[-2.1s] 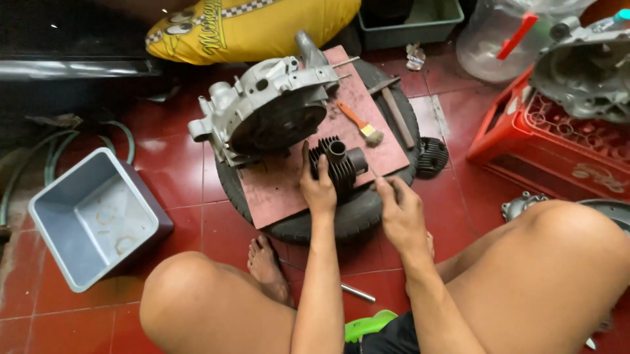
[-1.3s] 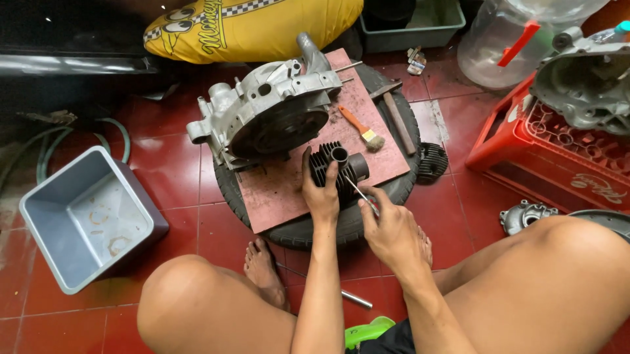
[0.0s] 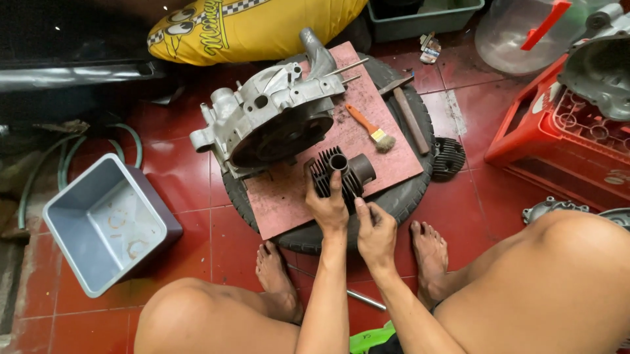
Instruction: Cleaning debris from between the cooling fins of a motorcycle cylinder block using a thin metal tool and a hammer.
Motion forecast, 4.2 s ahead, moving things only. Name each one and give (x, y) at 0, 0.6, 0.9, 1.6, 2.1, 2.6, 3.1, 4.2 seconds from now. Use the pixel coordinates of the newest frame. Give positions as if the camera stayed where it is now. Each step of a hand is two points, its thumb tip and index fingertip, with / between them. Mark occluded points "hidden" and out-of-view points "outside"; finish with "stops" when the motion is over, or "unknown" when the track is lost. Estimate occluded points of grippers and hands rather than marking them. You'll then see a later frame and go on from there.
thin red-handled screwdriver: (359, 201) (380, 190) (369, 200) (367, 196) (367, 193) (368, 199) (360, 200) (370, 195)
left hand: (343, 168)/(313, 159) (343, 167)/(315, 154) (344, 167)/(316, 154) (339, 167)/(317, 154) (327, 168)/(316, 155) stops
right hand: (359, 202)/(358, 223) (384, 195)/(387, 211) (371, 205)/(376, 214) (369, 199)/(373, 206) (370, 198)/(371, 207) (369, 204)/(375, 218) (363, 193)/(363, 214) (374, 203)/(370, 196)

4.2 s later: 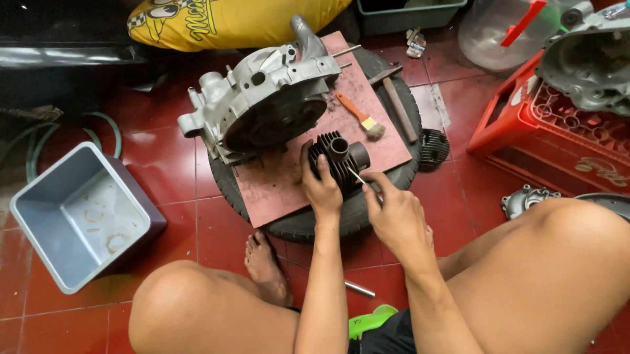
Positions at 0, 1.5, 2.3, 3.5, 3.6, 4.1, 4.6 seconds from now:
dark finned cylinder block: (339, 160) (332, 161) (335, 160) (336, 164) (335, 163) (341, 179) (361, 185)
thin red-handled screwdriver: (364, 183) (363, 178) (351, 217) (371, 197) (397, 178) (379, 163) (407, 156)
left hand: (321, 154)/(310, 140) (317, 149)/(309, 136) (318, 132)/(305, 130) (322, 140)/(304, 143) (319, 143)/(303, 143) (327, 159)/(312, 154) (334, 164)/(323, 168)
right hand: (368, 190)/(364, 184) (363, 190)/(360, 170) (352, 227)/(349, 214) (371, 209)/(369, 206) (389, 184)/(395, 165) (376, 172)/(371, 168) (403, 166)/(395, 163)

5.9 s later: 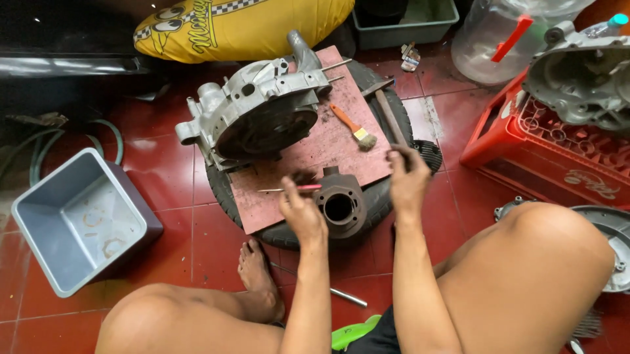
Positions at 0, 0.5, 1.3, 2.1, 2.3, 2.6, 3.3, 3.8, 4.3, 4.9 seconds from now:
dark finned cylinder block: (340, 203) (331, 202) (332, 190) (331, 185) (329, 185) (331, 182) (328, 186) (320, 186) (297, 193) (290, 196)
thin red-handled screwdriver: (292, 189) hidden hidden hidden hidden hidden hidden hidden hidden (245, 193)
wooden-handled hammer: (391, 118) (384, 122) (434, 163) (383, 217) (380, 201) (368, 201) (372, 203) (399, 207) (388, 205) (353, 223)
left hand: (286, 176)/(300, 166) (363, 213)/(323, 193) (334, 208)/(317, 168) (344, 186)/(313, 171) (341, 183)/(314, 169) (342, 181)/(320, 166) (341, 177)/(316, 169) (333, 180)/(300, 176) (294, 187)/(269, 187) (276, 184)/(245, 185)
right hand: (393, 154)/(391, 147) (389, 149)/(401, 132) (409, 177)/(409, 174) (378, 228)/(378, 221) (373, 215)/(380, 205) (367, 219)/(372, 205) (367, 218)/(377, 206) (402, 195)/(393, 191) (389, 194)/(382, 188) (351, 217)/(339, 210)

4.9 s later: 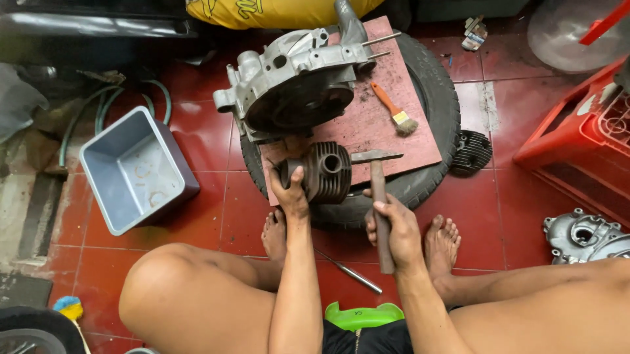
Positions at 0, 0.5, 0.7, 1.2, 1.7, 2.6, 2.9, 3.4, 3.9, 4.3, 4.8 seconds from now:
dark finned cylinder block: (319, 172) (328, 171) (343, 168) (353, 163) (356, 163) (364, 165) (364, 165) (364, 165) (364, 165) (364, 165) (357, 168)
thin red-handled screwdriver: (274, 165) hidden hidden hidden hidden hidden (346, 164) (357, 185) (359, 178) (357, 177) (352, 175)
wooden-handled hammer: (381, 210) (394, 209) (415, 180) (399, 181) (399, 155) (418, 144) (429, 139) (425, 149) (419, 148) (405, 149) (380, 161)
left hand: (305, 159)/(275, 157) (325, 165)/(301, 160) (354, 164)/(319, 157) (372, 155)/(341, 146) (319, 148)/(328, 147) (351, 151)/(345, 142) (348, 171)/(345, 156) (358, 196)/(352, 192) (370, 189)/(363, 180) (361, 181)/(350, 177) (356, 176)/(339, 159)
right hand: (380, 203)/(367, 194) (396, 199)/(387, 189) (407, 192)/(417, 180) (397, 187)/(399, 173) (401, 166)/(405, 153) (412, 152)/(415, 145) (420, 151)/(423, 142) (420, 155)/(423, 145) (419, 159)/(422, 147) (406, 163)/(411, 149) (403, 173)/(399, 157)

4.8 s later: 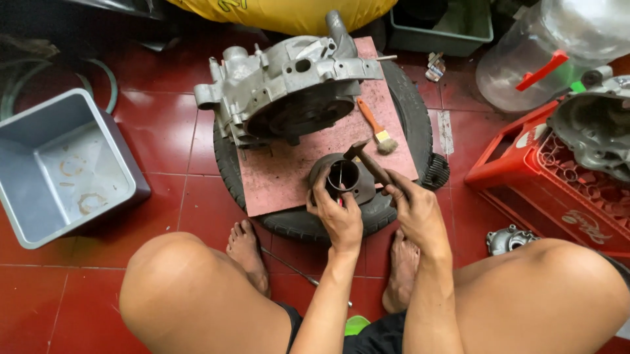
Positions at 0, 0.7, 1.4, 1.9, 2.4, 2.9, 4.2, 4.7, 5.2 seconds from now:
dark finned cylinder block: (345, 179) (345, 179) (362, 179) (353, 178) (320, 177) (298, 187) (309, 180) (339, 191) (344, 197)
thin red-handled screwdriver: (341, 186) (340, 184) (389, 206) (406, 191) (385, 186) (349, 203) (373, 184) (369, 186) (376, 189)
wooden-handled hammer: (378, 174) (401, 161) (382, 164) stops
left hand: (343, 187)/(330, 168) (344, 190)/(329, 170) (382, 206)/(371, 201) (364, 176)/(338, 158) (307, 171)/(280, 167) (271, 181)/(266, 172) (294, 176)/(271, 174) (335, 182)/(324, 176) (326, 175)/(316, 173)
right hand: (391, 188)/(387, 171) (399, 176)/(405, 158) (385, 184)/(380, 166) (417, 176)/(415, 157) (379, 191)/(374, 173) (350, 209)/(345, 199) (376, 192)/(370, 183) (374, 191)/(369, 186) (379, 195)/(374, 192)

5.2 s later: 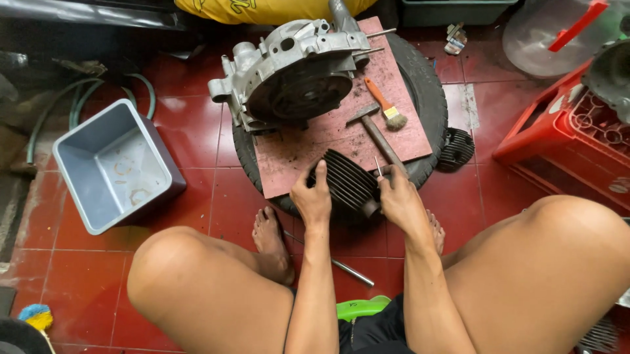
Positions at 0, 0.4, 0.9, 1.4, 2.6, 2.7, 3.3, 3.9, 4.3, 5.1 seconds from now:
dark finned cylinder block: (346, 182) (346, 171) (339, 175) (342, 173) (344, 171) (345, 170) (345, 170) (343, 171) (344, 172) (331, 169)
thin red-handled screwdriver: (380, 173) (377, 174) (383, 169) (382, 186) (363, 217) (363, 215) (361, 212) (353, 206) (353, 206) hidden
left hand: (324, 161)/(317, 162) (328, 147)/(325, 145) (332, 152)/(332, 152) (326, 154)/(320, 151) (322, 158)/(322, 160) (322, 160)/(322, 159) (322, 159)/(322, 158) (324, 155)/(327, 154) (325, 156)/(328, 156) (327, 159)/(329, 158)
right hand: (382, 179)/(379, 176) (378, 176)/(376, 173) (381, 177)/(377, 161) (375, 190)/(377, 182) (352, 231)/(362, 232) (352, 228)/(362, 230) (352, 220)/(360, 225) (343, 211)/(353, 219) (343, 211)/(350, 218) (322, 149)/(339, 146)

